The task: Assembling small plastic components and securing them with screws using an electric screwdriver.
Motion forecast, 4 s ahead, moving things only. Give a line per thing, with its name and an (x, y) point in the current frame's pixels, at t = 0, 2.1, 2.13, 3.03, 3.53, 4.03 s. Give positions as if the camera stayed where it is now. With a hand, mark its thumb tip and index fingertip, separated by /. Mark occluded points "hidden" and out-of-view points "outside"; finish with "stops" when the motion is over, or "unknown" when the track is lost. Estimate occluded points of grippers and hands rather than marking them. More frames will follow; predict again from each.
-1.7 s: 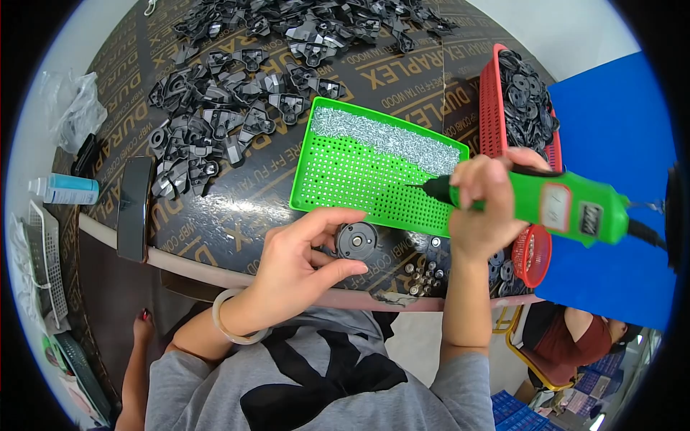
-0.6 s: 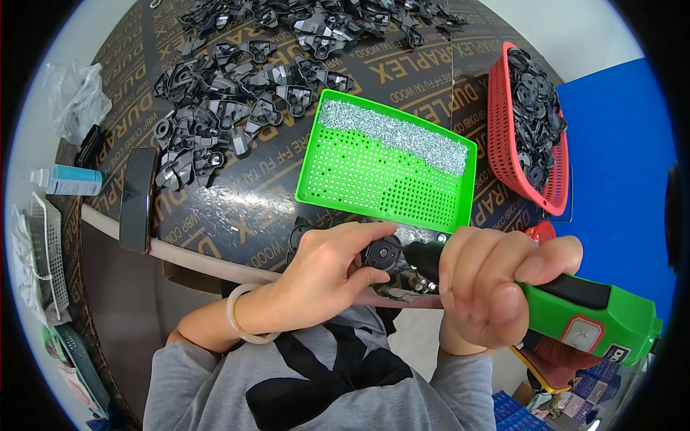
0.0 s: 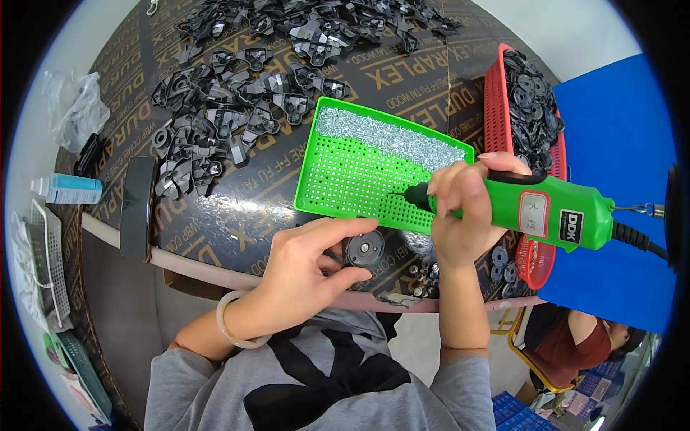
green electric screwdriver: (515, 205) (506, 354) (515, 360) (525, 215) (508, 204) (514, 213)
black plastic part with round disc: (363, 248) (335, 288) (327, 298) hidden hidden hidden
black plastic part with round disc: hidden (339, 249) (339, 249) (337, 252) (370, 272) (369, 253)
left hand: (361, 272)/(372, 222) (332, 316)/(341, 268) (327, 324)/(335, 276) (338, 258)/(322, 237) (374, 281)/(364, 265) (375, 272)/(378, 232)
right hand: (469, 168)/(493, 152) (470, 398)/(514, 333) (479, 404)/(523, 337) (488, 183)/(508, 160) (459, 169)/(484, 153) (464, 175)/(493, 160)

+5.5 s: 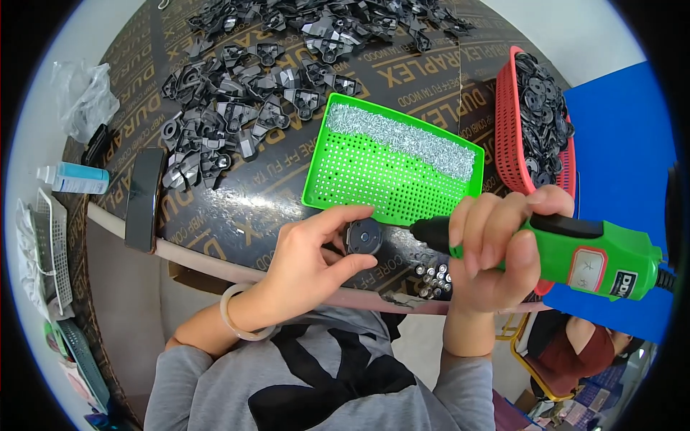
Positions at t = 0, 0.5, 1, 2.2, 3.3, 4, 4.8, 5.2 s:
green electric screwdriver: (544, 250) (520, 201) (556, 254) (545, 310) (520, 209) (512, 202) (537, 334) (527, 333)
black plastic part with round disc: (363, 237) (368, 244) (371, 242) (382, 258) (364, 244) (363, 238) (370, 244) (369, 245)
left hand: (368, 260)/(367, 213) (366, 269)/(374, 218) (375, 266)/(377, 215) (380, 282)/(391, 230) (364, 270)/(368, 219) (367, 264)/(367, 213) (371, 268)/(375, 218) (372, 271)/(375, 219)
right hand: (531, 239)/(542, 186) (472, 165)/(497, 149) (551, 236)/(566, 196) (530, 332)/(555, 276) (468, 172)/(492, 150) (462, 165)/(486, 146) (526, 362)/(562, 298) (501, 358)/(535, 295)

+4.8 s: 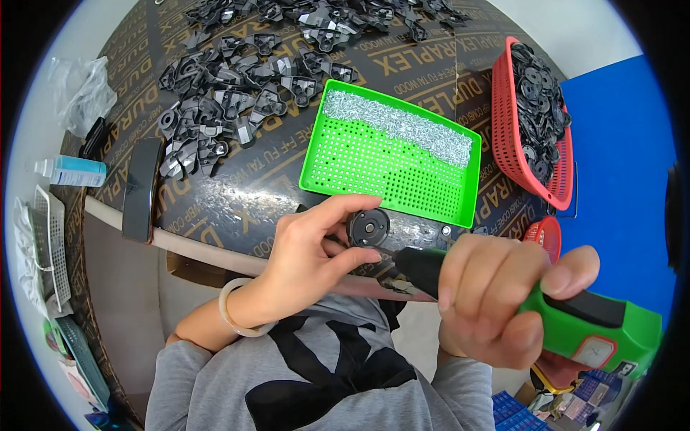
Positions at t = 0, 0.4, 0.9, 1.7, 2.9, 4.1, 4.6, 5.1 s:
green electric screwdriver: (544, 309) (534, 308) (521, 324) (555, 248) (539, 234) (521, 290) (536, 219) (510, 189)
black plastic part with round disc: (369, 227) (368, 229) (352, 238) hidden hidden hidden hidden hidden
black plastic part with round disc: hidden hidden hidden (300, 225) (350, 243) (360, 245) stops
left hand: (369, 254)/(373, 203) (370, 257)/(373, 204) (354, 269)/(358, 218) (300, 239)/(277, 209) (352, 268)/(361, 224) (360, 271)/(369, 226) (360, 269)/(368, 223) (365, 266)/(371, 225)
right hand: (535, 339)/(568, 272) (509, 334)/(540, 268) (468, 353)/(515, 277) (540, 233)/(556, 182) (515, 208)/(537, 177) (447, 305)/(509, 257) (507, 192)/(528, 161) (464, 158)/(484, 135)

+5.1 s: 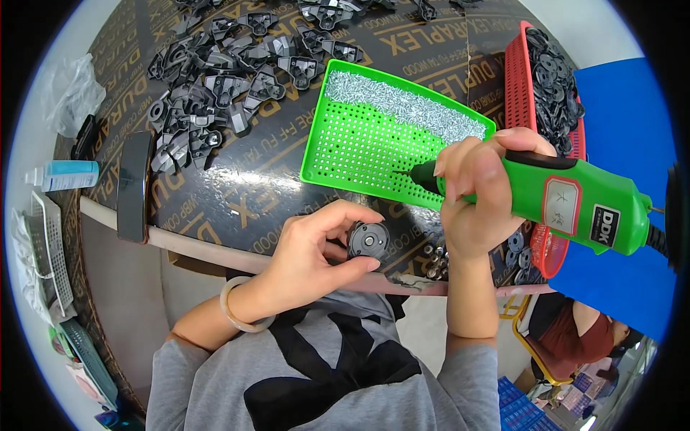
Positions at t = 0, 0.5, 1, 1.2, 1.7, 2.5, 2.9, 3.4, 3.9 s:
green electric screwdriver: (534, 191) (558, 295) (543, 305) (540, 302) (567, 278) (547, 231) (529, 320) (526, 327) (569, 317)
left hand: (372, 262)/(378, 218) (372, 263)/(378, 216) (380, 264)/(385, 219) (375, 266)/(382, 223) (368, 264)/(372, 216) (362, 261)/(368, 209) (363, 263)/(378, 213) (363, 263)/(381, 211) (279, 320)/(303, 281)
right hand: (487, 153)/(507, 127) (556, 305)/(580, 253) (512, 321)/(546, 262) (510, 313)/(542, 264) (555, 288)/(588, 220) (512, 205)/(545, 172) (475, 357)/(534, 291) (458, 350)/(517, 297) (565, 365)/(596, 287)

